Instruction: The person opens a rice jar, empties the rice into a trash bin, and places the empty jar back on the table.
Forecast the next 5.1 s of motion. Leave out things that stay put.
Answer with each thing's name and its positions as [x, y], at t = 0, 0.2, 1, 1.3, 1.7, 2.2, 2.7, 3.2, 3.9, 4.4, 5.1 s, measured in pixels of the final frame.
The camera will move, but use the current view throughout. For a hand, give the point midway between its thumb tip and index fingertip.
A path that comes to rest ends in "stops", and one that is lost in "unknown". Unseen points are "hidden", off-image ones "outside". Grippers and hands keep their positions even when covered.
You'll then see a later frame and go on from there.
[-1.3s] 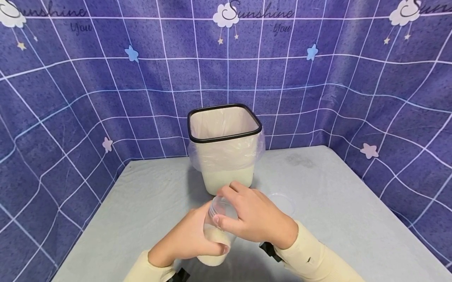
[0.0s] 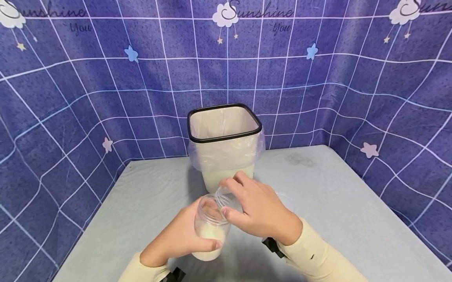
clear plastic rice jar: [210, 228] [208, 224] [203, 220] [202, 220] [200, 220] [200, 221] [200, 219] stops
clear round jar lid: [232, 200] [232, 200] [232, 200] [233, 200] [234, 200] [235, 200] [236, 210] [234, 219] [234, 228] stops
left hand: [214, 225] [211, 223] [206, 220] [205, 220] stops
right hand: [218, 199] [218, 198] [218, 199] [218, 199] [219, 198] [221, 198] [220, 206] [220, 214] [224, 230] stops

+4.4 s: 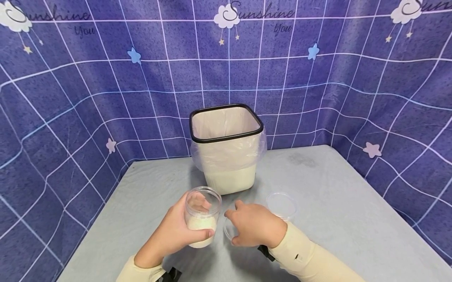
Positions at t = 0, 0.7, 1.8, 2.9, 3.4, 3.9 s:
clear plastic rice jar: [202, 217] [203, 216] [202, 215] [199, 213] [191, 200] [182, 188]
clear round jar lid: [237, 229] [238, 229] [238, 234] [237, 240] stops
left hand: [204, 217] [205, 216] [204, 214] [201, 211] [194, 198] [184, 187]
right hand: [227, 231] [229, 232] [230, 237] [231, 244] stops

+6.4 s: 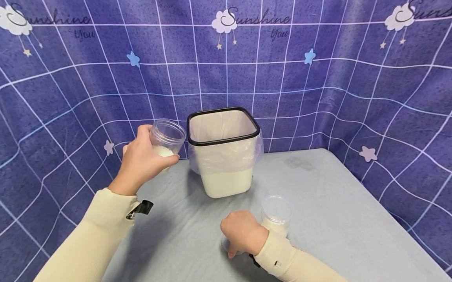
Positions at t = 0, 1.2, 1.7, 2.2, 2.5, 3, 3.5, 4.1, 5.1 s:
clear plastic rice jar: [165, 143] [167, 132] [166, 128] [167, 124] [169, 122] [170, 119] [173, 117] [177, 115] [178, 112]
left hand: [160, 144] [164, 129] [160, 129] [161, 126] [164, 124] [166, 120] [169, 116] [175, 115] [174, 111]

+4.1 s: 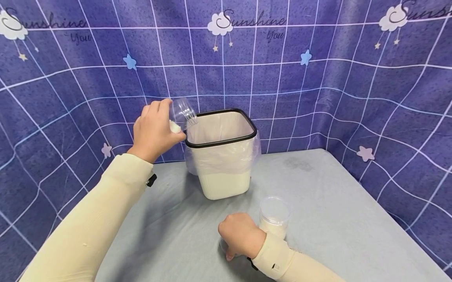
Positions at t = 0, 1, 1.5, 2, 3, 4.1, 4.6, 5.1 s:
left hand: [171, 117] [171, 113] [168, 109] [168, 109] [169, 108] [173, 109] stops

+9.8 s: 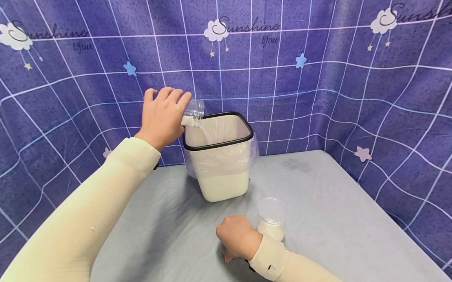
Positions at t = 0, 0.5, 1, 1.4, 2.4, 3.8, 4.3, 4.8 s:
clear plastic rice jar: [182, 110] [182, 111] [182, 111] [182, 111] [184, 112] [191, 114] [194, 115] [198, 113]
left hand: [179, 108] [178, 108] [177, 107] [177, 105] [180, 103] [190, 106] [193, 112] [199, 113]

